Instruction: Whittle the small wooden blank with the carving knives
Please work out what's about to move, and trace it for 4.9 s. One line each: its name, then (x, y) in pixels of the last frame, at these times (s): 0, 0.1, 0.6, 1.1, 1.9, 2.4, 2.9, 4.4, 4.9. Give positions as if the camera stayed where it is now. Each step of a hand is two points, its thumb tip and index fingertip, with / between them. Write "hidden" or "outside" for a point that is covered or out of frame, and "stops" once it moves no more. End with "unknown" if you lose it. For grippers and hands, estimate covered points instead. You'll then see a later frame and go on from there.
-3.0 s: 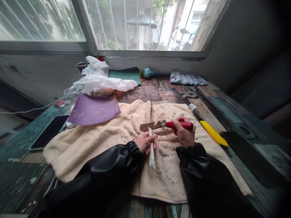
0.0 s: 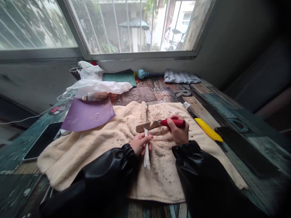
red-handled carving knife: (173, 123) (172, 124) (173, 122) (172, 123) (171, 123) (171, 123) (171, 123) (193, 121) (192, 123)
right hand: (169, 120)/(170, 120) (168, 120)/(169, 120) (171, 119)/(172, 120) (170, 119)/(171, 119) (168, 120)/(169, 120) (169, 119)/(170, 120) (170, 119)/(171, 121) (188, 122)/(188, 119) (175, 125)/(173, 124)

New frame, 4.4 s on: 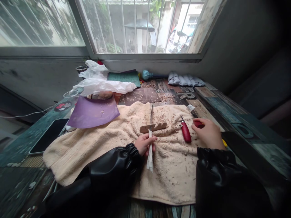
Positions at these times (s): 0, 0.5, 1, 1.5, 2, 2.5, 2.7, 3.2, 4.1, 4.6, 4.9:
right hand: (193, 125)/(192, 121) (179, 127)/(177, 126) (170, 130)/(169, 131) (170, 127)/(172, 126) (171, 126)/(178, 129) (171, 125)/(175, 127) (172, 125)/(174, 126) (172, 124)/(172, 122) (174, 122)/(177, 122) (178, 118)/(177, 119) (178, 118)/(177, 120)

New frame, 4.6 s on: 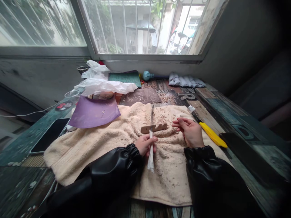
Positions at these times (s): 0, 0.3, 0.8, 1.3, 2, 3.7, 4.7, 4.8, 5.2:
thin saw blade with white-wrapped handle: (151, 137) (151, 138) (151, 137) (151, 137) (151, 138) (163, 123) (173, 117) (173, 115) (176, 114)
small notched wooden blank: (154, 128) (154, 128) (154, 128) (154, 128) (154, 128) (161, 120) (162, 126) stops
beige towel: (144, 151) (144, 151) (144, 151) (144, 151) (144, 151) (144, 151) (148, 145) stops
left hand: (158, 138)/(156, 140) (158, 138)/(157, 140) (158, 137)/(157, 140) (158, 138)/(156, 141) (159, 137)/(156, 140) (158, 138)/(158, 139) (132, 104)/(131, 101) (130, 103)/(128, 100) (149, 114)/(146, 111)
right hand: (179, 119)/(178, 120) (179, 119)/(178, 121) (177, 120)/(177, 120) (177, 120)/(182, 118) (181, 118)/(182, 114) (168, 132)/(166, 133) (176, 126)/(172, 128) (176, 126)/(173, 128) (178, 125)/(174, 124)

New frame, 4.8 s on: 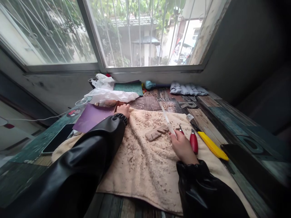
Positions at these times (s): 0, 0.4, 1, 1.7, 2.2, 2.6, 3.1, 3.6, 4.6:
thin saw blade with white-wrapped handle: (168, 124) (171, 122) (169, 122) (169, 122) (168, 123) (164, 129) (159, 130) (161, 125) (161, 124)
small notched wooden blank: (156, 133) (156, 133) (156, 133) (156, 133) (157, 132) (153, 126) (153, 126) stops
left hand: (129, 110)/(129, 108) (146, 122)/(144, 119) (122, 153)/(113, 154) (141, 144)/(137, 143) (154, 139)/(151, 135) (147, 129)/(147, 127) stops

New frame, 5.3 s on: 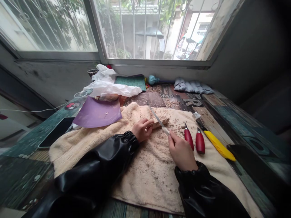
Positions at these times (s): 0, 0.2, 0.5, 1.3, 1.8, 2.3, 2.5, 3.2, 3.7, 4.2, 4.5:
thin saw blade with white-wrapped handle: (164, 128) (164, 128) (163, 128) (164, 130) (162, 134) (160, 133) (158, 131) (164, 140) (168, 148) (166, 145) (158, 133)
left hand: (152, 128)/(155, 123) (152, 128)/(155, 123) (152, 128)/(156, 125) (153, 128)/(156, 126) (153, 129)/(156, 128) (153, 130)/(153, 130) (153, 129)/(151, 129) stops
right hand: (170, 137)/(166, 133) (170, 138)/(167, 134) (170, 139)/(167, 134) (170, 141)/(167, 137) (168, 146)/(165, 141) (166, 142)/(163, 140) (165, 142)/(162, 139) (169, 149)/(166, 144) (173, 156)/(169, 158) (169, 151)/(167, 157) (164, 142)/(162, 146)

